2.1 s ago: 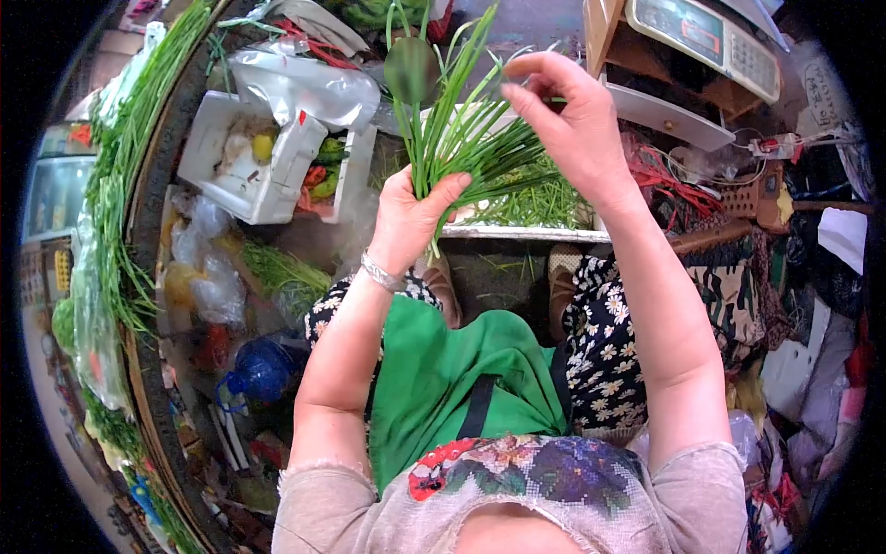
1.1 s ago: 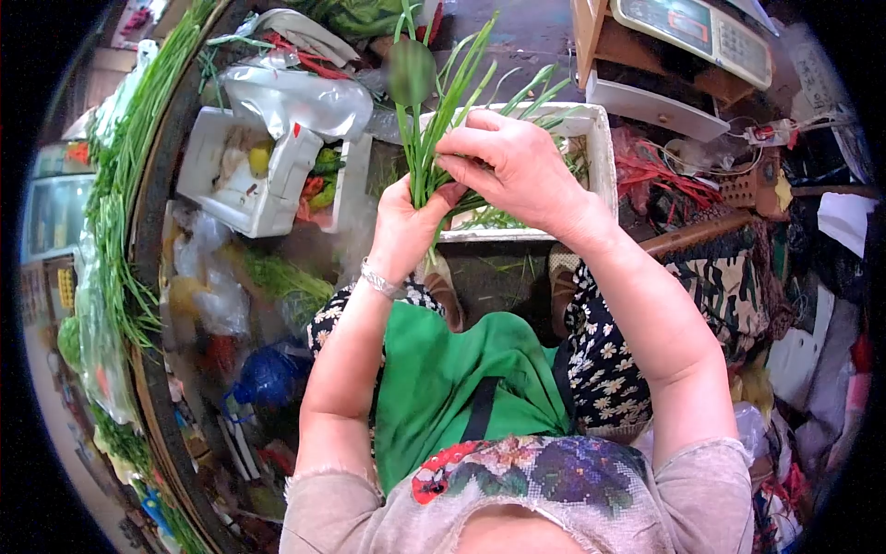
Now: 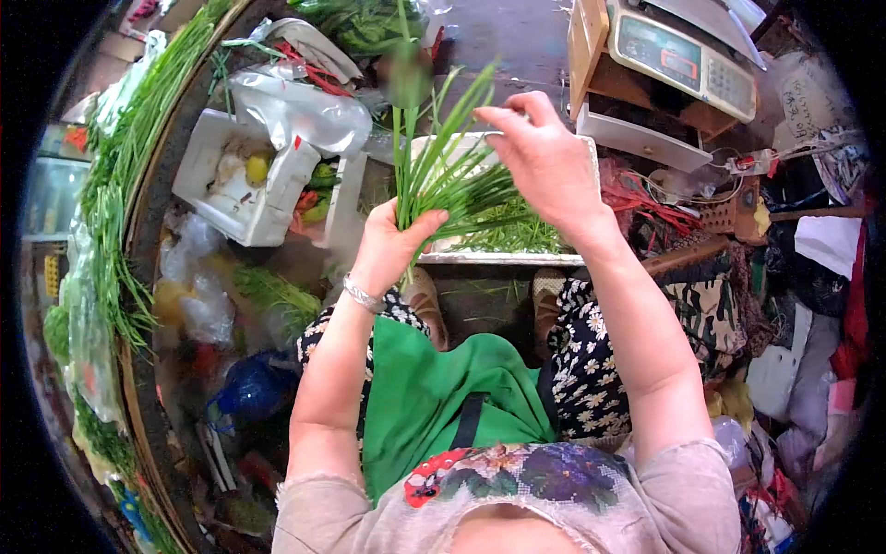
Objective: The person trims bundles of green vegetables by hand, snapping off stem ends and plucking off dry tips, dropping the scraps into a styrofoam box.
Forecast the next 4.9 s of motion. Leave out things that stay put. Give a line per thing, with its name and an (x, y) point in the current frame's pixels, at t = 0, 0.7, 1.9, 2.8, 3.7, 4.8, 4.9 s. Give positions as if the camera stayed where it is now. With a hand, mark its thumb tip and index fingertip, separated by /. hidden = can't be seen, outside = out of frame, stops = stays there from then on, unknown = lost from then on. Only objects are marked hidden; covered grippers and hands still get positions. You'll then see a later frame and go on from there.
bunch of green garlic chives: (438, 183) (448, 180) (438, 179) (459, 181) (463, 183) (452, 184) (452, 182)
left hand: (442, 216)/(439, 211) (462, 216)/(461, 209) (459, 212)/(462, 203) (468, 219)/(466, 214) (468, 224)/(468, 220) (457, 222)/(456, 217) (459, 222)/(457, 217)
right hand: (497, 140)/(491, 120) (498, 132)/(505, 116) (459, 185)/(470, 175) (513, 109)/(506, 115) (514, 113)/(508, 107) (495, 140)/(494, 125) (492, 139)/(495, 128)

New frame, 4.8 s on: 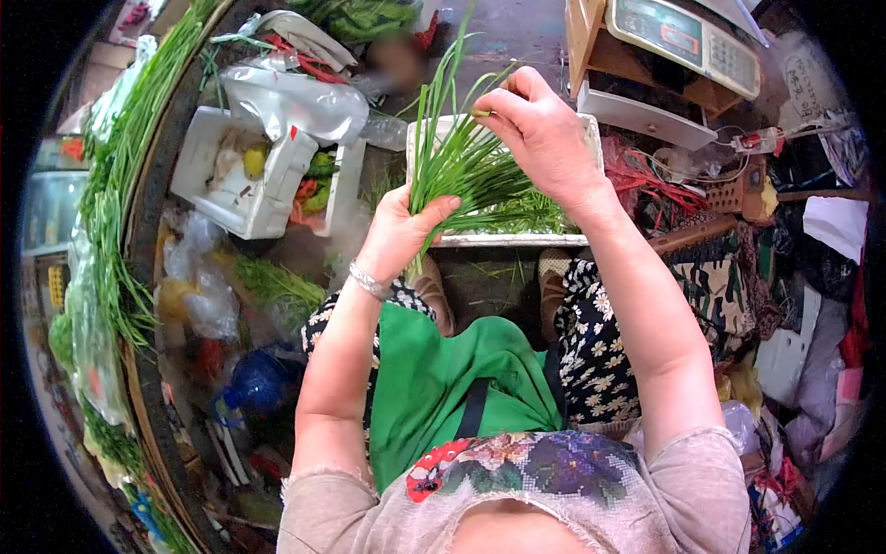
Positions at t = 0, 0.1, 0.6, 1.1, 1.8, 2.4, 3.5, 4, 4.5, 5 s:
bunch of green garlic chives: (448, 163) (449, 162) (456, 166) (454, 171) (405, 151) (426, 156) (427, 161) (440, 147) (447, 153) (434, 159)
left hand: (455, 203)/(454, 198) (457, 202)/(455, 198) (460, 203)/(460, 199) (453, 207)/(454, 204) (420, 180)/(418, 179) (443, 189)/(441, 183) (455, 176)/(456, 177) (453, 188)/(455, 182) (449, 191)/(449, 184) (437, 198)/(435, 188)
right hand: (490, 116)/(488, 101) (487, 115)/(490, 104) (514, 90)/(517, 81) (533, 96)/(526, 90) (565, 82)/(561, 68) (486, 124)/(483, 100) (448, 165)/(447, 162) (453, 182)/(457, 175) (541, 84)/(542, 79) (516, 105)/(525, 102)

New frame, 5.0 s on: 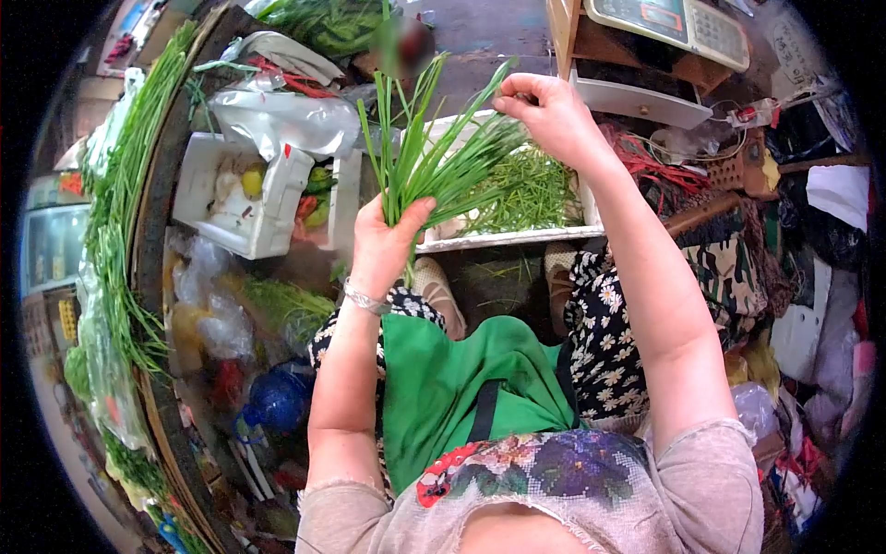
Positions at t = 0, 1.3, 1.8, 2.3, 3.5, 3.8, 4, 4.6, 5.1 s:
bunch of green garlic chives: (422, 166) (443, 181) (428, 173) (383, 157) (494, 118) (455, 128) (450, 130) (419, 139) (382, 148)
left hand: (429, 205)/(427, 195) (447, 220)/(445, 214) (436, 210)/(434, 203) (380, 179)/(383, 185) (472, 209)/(423, 139) (479, 215)/(459, 166) (471, 217)/(467, 199) (442, 183)/(441, 185) (405, 201)/(397, 196)
right hand: (499, 103)/(508, 99) (488, 108)/(489, 100) (526, 74)/(520, 55) (527, 102)/(526, 96) (460, 131)/(445, 130) (435, 150)/(422, 136) (436, 154)/(428, 139) (471, 112)/(464, 103) (622, 26)/(616, 14)

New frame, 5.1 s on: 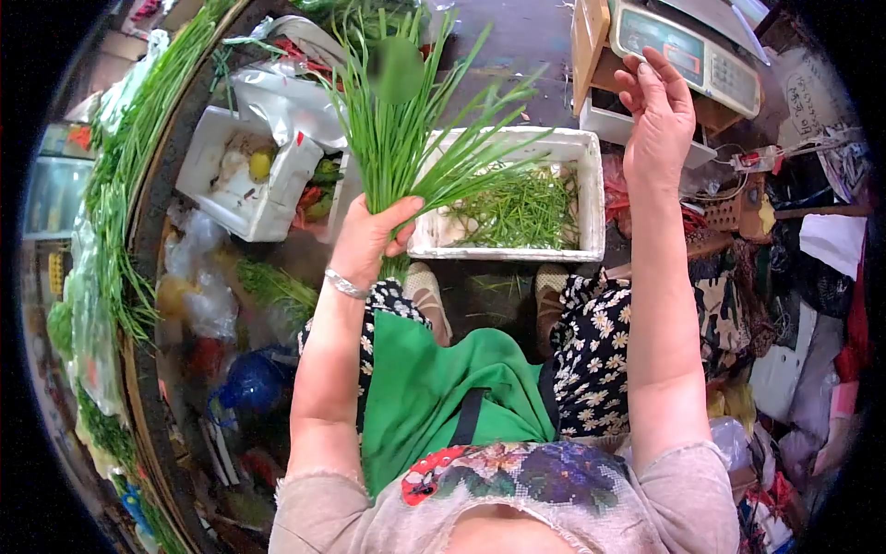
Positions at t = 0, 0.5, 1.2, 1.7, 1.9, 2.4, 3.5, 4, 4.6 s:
bunch of green garlic chives: (401, 150) (403, 160) (466, 182) (469, 189) (464, 189) (465, 189) (394, 162) stops
left hand: (417, 205)/(408, 198) (418, 214)/(409, 208) (455, 240)/(449, 233) (453, 246)/(444, 241) (451, 247)/(444, 241) (451, 250)/(443, 243) (402, 209)/(395, 207) stops
right hand: (646, 66)/(642, 54) (557, 84)/(549, 76) (510, 119)/(512, 109) (570, 81)/(571, 60) (562, 88)/(562, 75) (560, 92)/(563, 79) (577, 91)/(580, 77) (540, 109)/(540, 98) (530, 120)/(519, 114)

